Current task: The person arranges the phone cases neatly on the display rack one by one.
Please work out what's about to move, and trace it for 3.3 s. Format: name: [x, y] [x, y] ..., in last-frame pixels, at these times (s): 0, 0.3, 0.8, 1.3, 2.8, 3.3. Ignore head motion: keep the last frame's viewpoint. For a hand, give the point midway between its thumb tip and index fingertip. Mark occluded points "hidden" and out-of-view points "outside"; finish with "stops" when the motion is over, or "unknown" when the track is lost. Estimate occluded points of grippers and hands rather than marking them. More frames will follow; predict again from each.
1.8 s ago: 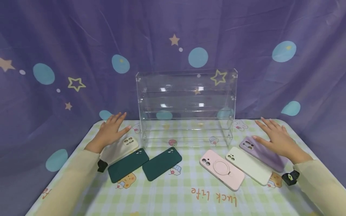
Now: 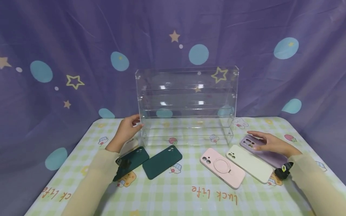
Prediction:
purple phone case: [263, 152] [263, 152] [263, 151] [263, 150] [265, 105] [256, 76]
right hand: [247, 141] [247, 142] [248, 143] [246, 138] [260, 85] [259, 55]

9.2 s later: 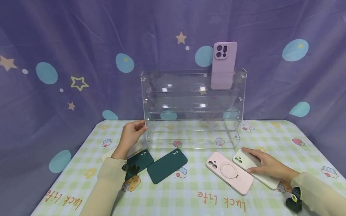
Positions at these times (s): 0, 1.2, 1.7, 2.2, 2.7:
white phone case: [256, 169] [262, 164] [263, 152] [242, 130] [211, 97]
right hand: [240, 158] [249, 146] [252, 137] [239, 115] [214, 83]

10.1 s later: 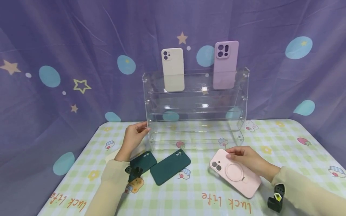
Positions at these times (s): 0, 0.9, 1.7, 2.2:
pink phone case with ring: [235, 173] [230, 137] [228, 86] [229, 72]
right hand: [221, 154] [225, 121] [233, 70] [235, 57]

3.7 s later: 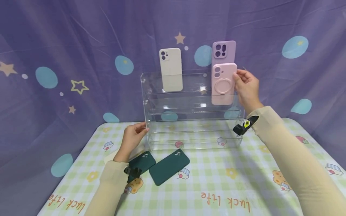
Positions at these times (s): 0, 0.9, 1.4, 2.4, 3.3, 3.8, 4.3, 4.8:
left hand: [144, 125] [144, 126] [144, 126] [144, 125] [158, 130] [172, 153] [173, 153] [173, 156]
right hand: [230, 72] [229, 79] [231, 81] [242, 90] [237, 126] [237, 130] stops

